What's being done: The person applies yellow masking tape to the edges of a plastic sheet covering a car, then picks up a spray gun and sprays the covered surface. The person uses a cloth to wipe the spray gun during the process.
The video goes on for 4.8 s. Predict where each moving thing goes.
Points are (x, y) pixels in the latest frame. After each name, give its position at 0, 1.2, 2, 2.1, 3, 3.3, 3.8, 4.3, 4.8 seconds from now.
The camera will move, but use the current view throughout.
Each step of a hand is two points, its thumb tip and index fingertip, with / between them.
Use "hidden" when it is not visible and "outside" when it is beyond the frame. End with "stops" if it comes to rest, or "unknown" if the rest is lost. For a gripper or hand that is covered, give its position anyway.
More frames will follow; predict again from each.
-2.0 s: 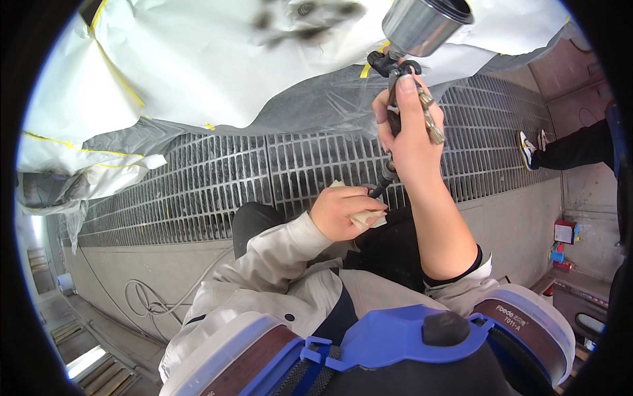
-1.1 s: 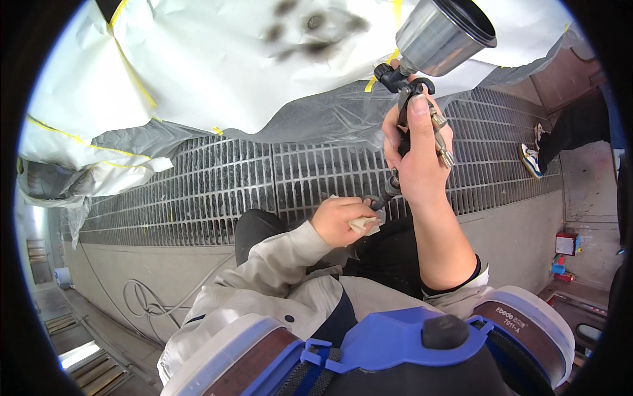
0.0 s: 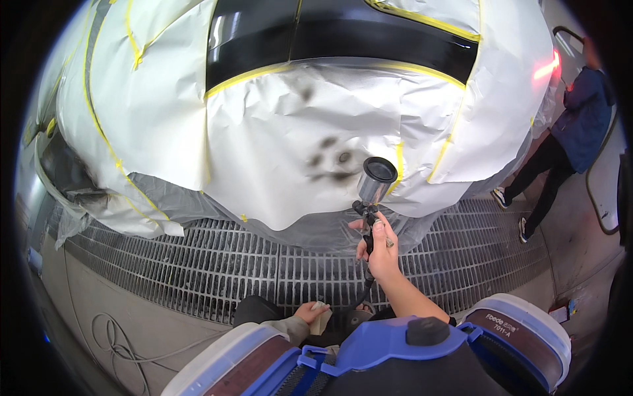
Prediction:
spray gun with metal cup: (371, 208) (341, 213) stops
small beige cloth: (319, 318) (313, 306) (321, 301) stops
grey air hose: (360, 299) (347, 306) (180, 351) (180, 352) (183, 350) stops
right hand: (382, 219)/(366, 210) (351, 226)/(340, 213) (358, 219)/(344, 212) (358, 219)/(344, 211) (356, 220)/(342, 211) (354, 216)/(341, 210) (353, 219)/(344, 203) (353, 219)/(340, 209) (353, 220)/(339, 213)

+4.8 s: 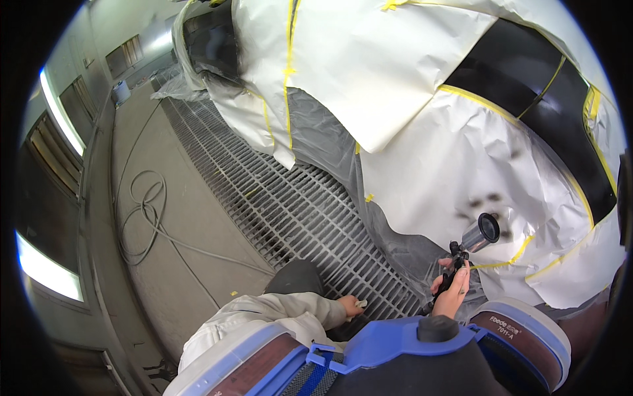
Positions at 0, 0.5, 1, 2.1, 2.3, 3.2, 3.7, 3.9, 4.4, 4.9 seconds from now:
spray gun with metal cup: (462, 253) (466, 257) (471, 261) (476, 265) (472, 263) (472, 256) (513, 284) (534, 284) (581, 226) (570, 186)
small beige cloth: (361, 304) (358, 307) (358, 314) (360, 318) (358, 319) (368, 314) (369, 274) (361, 264) (338, 282) (327, 286)
grey air hose: (218, 256) (386, 326) (385, 327) (385, 324) (380, 325) (381, 325) (387, 294) (390, 292) (399, 308) (403, 300)
left hand: (362, 312)/(357, 311) (357, 314)/(360, 308) (358, 324)/(365, 313) (355, 324)/(374, 305) (354, 326)/(372, 304) (368, 321)/(382, 298) (367, 277)/(371, 269) (359, 265)/(364, 260) (346, 289)/(345, 280) (335, 292)/(335, 284)
right hand: (466, 268)/(457, 254) (468, 272)/(459, 257) (474, 276)/(465, 259) (484, 279)/(471, 258) (480, 278)/(467, 258) (485, 272)/(466, 252) (515, 308)/(511, 274) (539, 306)/(524, 279) (595, 247)/(561, 230) (589, 196)/(555, 185)

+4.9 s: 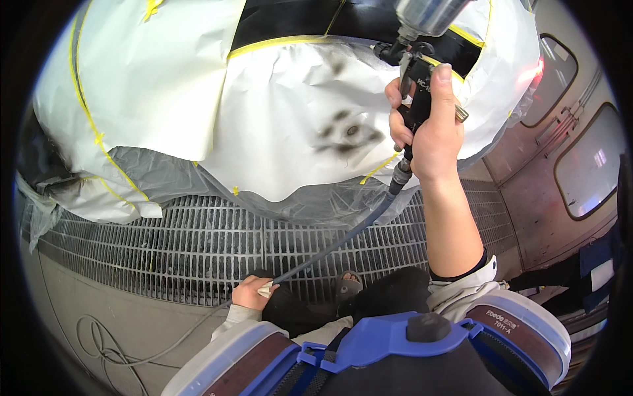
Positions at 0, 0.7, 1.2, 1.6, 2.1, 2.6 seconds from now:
spray gun with metal cup: (418, 67) (401, 54) (390, 59) (450, 79) (444, 61) (460, 56)
right hand: (448, 66)/(399, 74) (422, 55)/(388, 78) (419, 57)/(382, 89) (473, 84)/(435, 100) (470, 61)/(428, 90) (487, 60)/(443, 82)

